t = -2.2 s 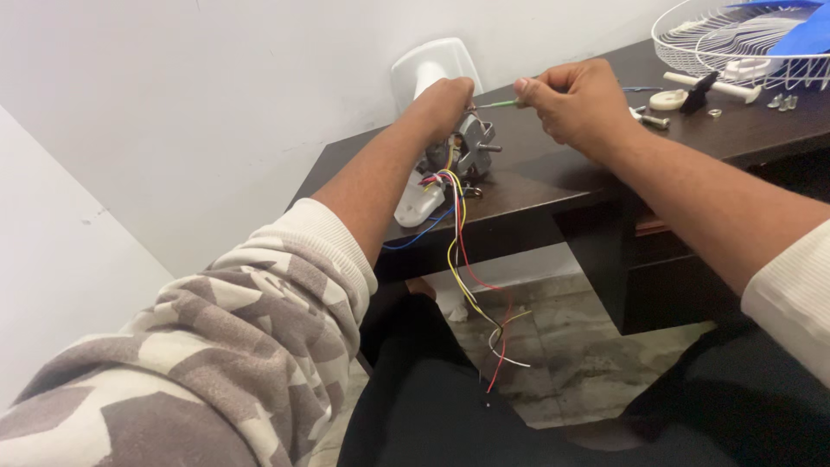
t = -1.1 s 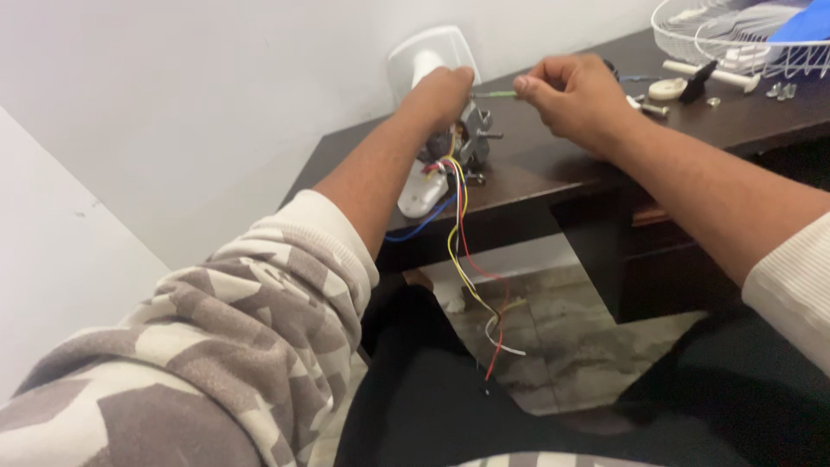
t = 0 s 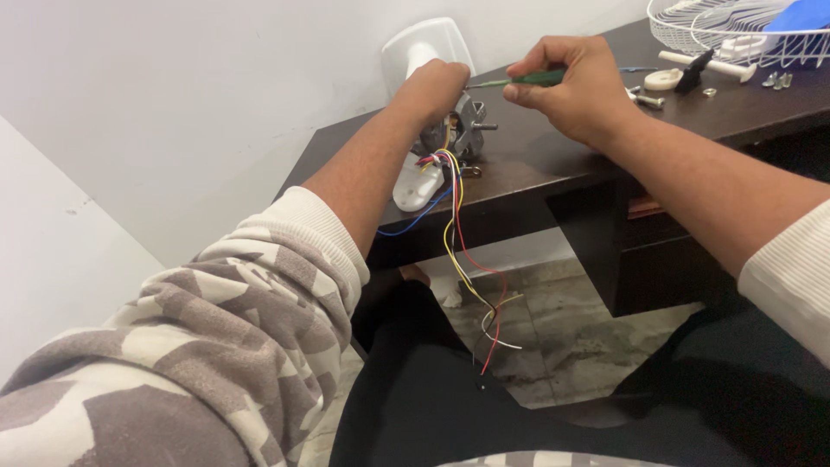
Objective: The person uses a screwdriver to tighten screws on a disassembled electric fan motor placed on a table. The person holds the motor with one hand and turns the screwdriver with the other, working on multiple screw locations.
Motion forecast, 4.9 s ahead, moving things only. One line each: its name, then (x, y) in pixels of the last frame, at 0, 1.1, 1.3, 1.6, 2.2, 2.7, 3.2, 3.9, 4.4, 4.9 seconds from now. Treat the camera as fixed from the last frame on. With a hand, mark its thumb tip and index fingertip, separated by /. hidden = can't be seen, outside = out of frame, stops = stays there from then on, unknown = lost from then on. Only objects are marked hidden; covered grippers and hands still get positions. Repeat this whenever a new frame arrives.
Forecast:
left hand: (450, 89)/(455, 87) (453, 85)/(453, 86) (454, 86)/(455, 85) (454, 72)/(471, 98) (456, 82)/(457, 86) (458, 84)/(459, 86) (458, 84)/(461, 90) (460, 83)/(457, 79) stops
right hand: (502, 86)/(512, 78) (509, 87)/(518, 82) (506, 90)/(515, 83) (515, 79)/(519, 90) (521, 74)/(530, 97) (518, 79)/(521, 90) (544, 88)/(527, 93) (472, 79)/(485, 84) (474, 81)/(481, 80) (473, 79)/(482, 71)

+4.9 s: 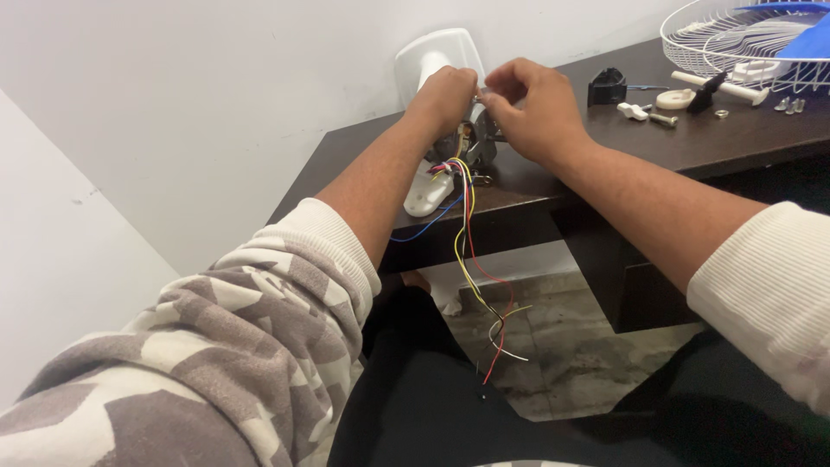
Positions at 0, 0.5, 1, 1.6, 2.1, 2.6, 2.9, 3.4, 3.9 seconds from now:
right hand: (485, 95)/(494, 88) (490, 98)/(501, 104) (488, 99)/(497, 104) (487, 96)/(498, 98) (483, 95)/(496, 106) (485, 98)/(496, 105) (495, 94)/(498, 100) (489, 100)/(499, 105) (503, 97)/(509, 101)

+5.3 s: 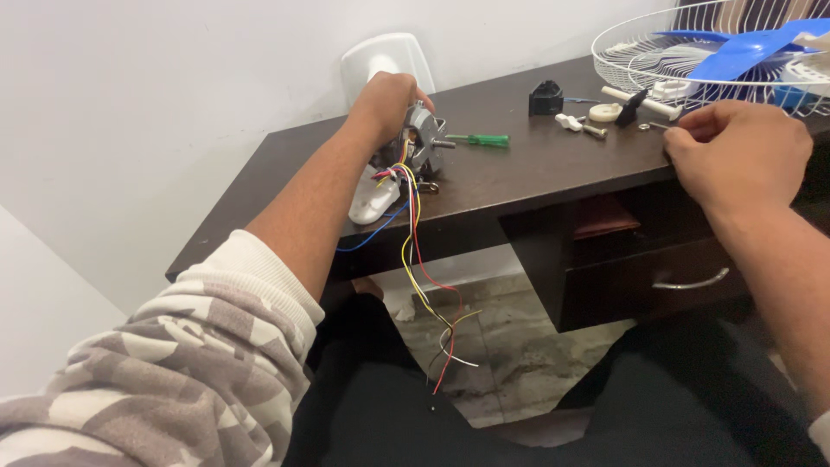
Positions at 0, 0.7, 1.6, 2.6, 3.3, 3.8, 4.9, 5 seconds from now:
green-handled screwdriver: (480, 139) (480, 139) (481, 141) (488, 131) (481, 141) (478, 144) (471, 153) (466, 154)
fan motor with wires: (415, 143) (415, 142) (413, 146) (408, 145) (411, 148) (412, 153) (407, 156) (404, 156)
long thin motor screw: (659, 126) (684, 138) stops
left hand: (404, 100)/(417, 108) (406, 86)/(418, 108) (434, 108)/(426, 123) (415, 106)/(414, 119) (420, 108)/(421, 120) (423, 112)/(422, 125) stops
right hand: (677, 136)/(693, 134) (515, 134)/(526, 120) (506, 122)/(503, 130) (484, 133)/(477, 133) (484, 121)/(489, 151) (475, 124)/(489, 156) (459, 155)/(475, 146) (457, 162)/(473, 150)

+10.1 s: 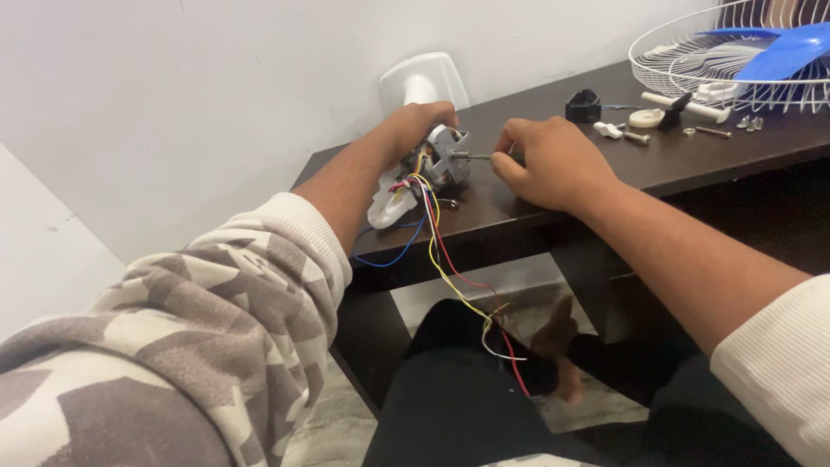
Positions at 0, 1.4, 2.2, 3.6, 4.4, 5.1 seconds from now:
green-handled screwdriver: (488, 157) (493, 164) (490, 160) (492, 160) (508, 160) (512, 165)
right hand: (499, 160)/(508, 150) (502, 156)/(512, 154) (499, 156)/(511, 154) (491, 147)/(501, 152) (488, 178)/(491, 167) (508, 172)/(510, 165)

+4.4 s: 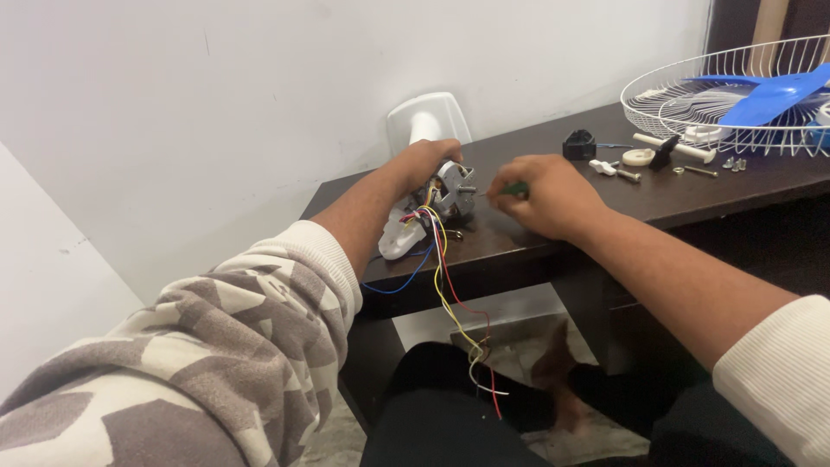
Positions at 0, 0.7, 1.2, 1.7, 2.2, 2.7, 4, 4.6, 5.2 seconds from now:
green-handled screwdriver: (508, 189) (511, 193) (503, 192) (502, 187) (514, 183) (510, 182) (511, 183) (512, 176) (515, 173)
right hand: (489, 206)/(492, 195) (508, 200)/(510, 193) (509, 179)/(517, 199) (506, 172)/(517, 199) (501, 180)/(513, 192) (497, 186)/(509, 187) (492, 186)/(506, 184) (503, 184)/(505, 172) (499, 165)/(509, 180)

